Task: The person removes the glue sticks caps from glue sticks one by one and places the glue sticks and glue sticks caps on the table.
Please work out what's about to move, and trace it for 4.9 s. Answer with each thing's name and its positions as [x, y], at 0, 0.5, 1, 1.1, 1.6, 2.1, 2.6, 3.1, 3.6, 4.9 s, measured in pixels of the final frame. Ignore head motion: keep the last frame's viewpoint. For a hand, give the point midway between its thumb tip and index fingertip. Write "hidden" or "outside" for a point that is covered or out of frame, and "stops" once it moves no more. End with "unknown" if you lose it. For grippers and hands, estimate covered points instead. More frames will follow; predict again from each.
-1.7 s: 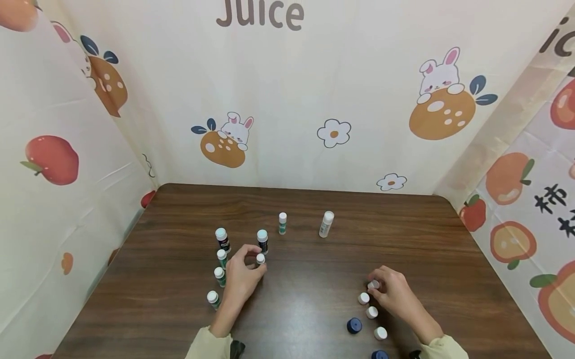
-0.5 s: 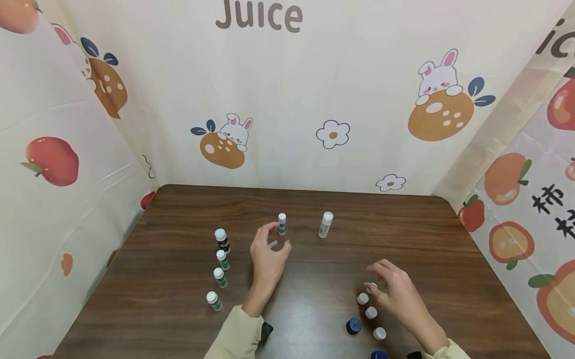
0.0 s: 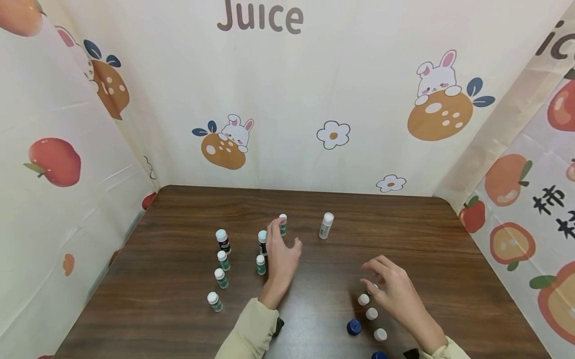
green glue stick: [283, 227] [283, 227] [283, 227] [284, 225] [284, 224] [286, 226] [294, 231] [298, 242] [302, 251] [300, 259]
small white glue stick cap: [283, 217] [283, 217] [283, 217] [283, 218] [283, 217] [286, 219] [296, 223] [301, 233] [310, 243] [313, 255]
left hand: [291, 229] [288, 224] [286, 224] [286, 223] [285, 224] [288, 226] [297, 230] [299, 241] [302, 252] [305, 261]
right hand: [363, 279] [360, 275] [353, 268] [352, 266] [342, 256] [335, 247] [332, 242] [324, 240] [317, 243] [312, 260]

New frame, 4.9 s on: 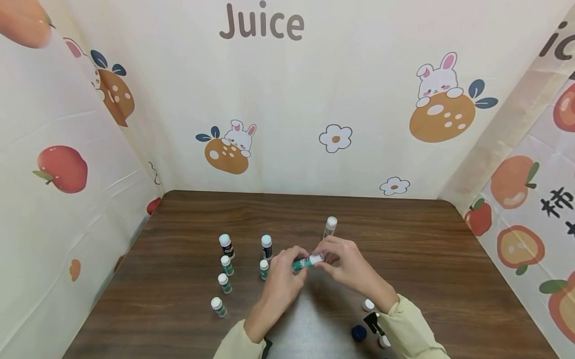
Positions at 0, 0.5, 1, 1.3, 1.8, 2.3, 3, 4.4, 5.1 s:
green glue stick: [303, 263] [302, 264] [300, 267] [292, 272] [273, 283] [262, 288] [260, 292] stops
small white glue stick cap: [316, 259] [316, 260] [323, 257] [327, 259] [340, 262] [355, 266] [364, 273] [369, 279] [369, 280]
left hand: [308, 265] [306, 267] [301, 271] [294, 276] [276, 284] [265, 292] [260, 295] [310, 253] [324, 240]
right hand: [316, 265] [315, 265] [321, 263] [326, 265] [337, 267] [354, 270] [364, 277] [367, 283] [370, 282]

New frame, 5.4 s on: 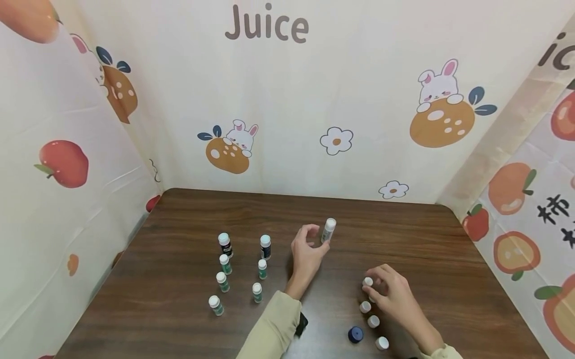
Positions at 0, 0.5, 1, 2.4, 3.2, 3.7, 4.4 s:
white glue stick: [328, 232] [328, 232] [329, 230] [325, 240] [327, 254] [324, 263] [318, 267]
translucent glue stick cap: [331, 223] [330, 224] [331, 224] [335, 235] [342, 250] [339, 258] [343, 259]
left hand: [325, 237] [330, 234] [331, 233] [328, 243] [332, 257] [329, 265] [321, 271]
right hand: [367, 285] [362, 285] [359, 283] [353, 252] [338, 254] [334, 263] [338, 264]

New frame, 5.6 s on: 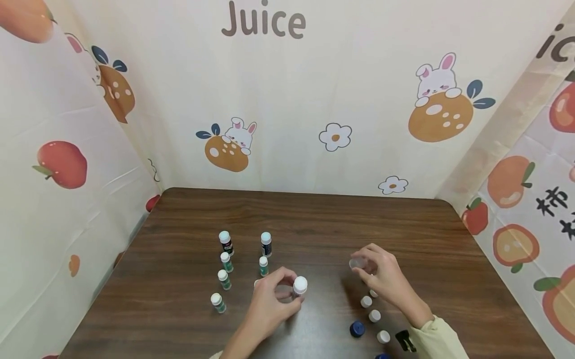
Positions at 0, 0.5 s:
white glue stick: [297, 289] [276, 303]
left hand: [302, 294] [280, 308]

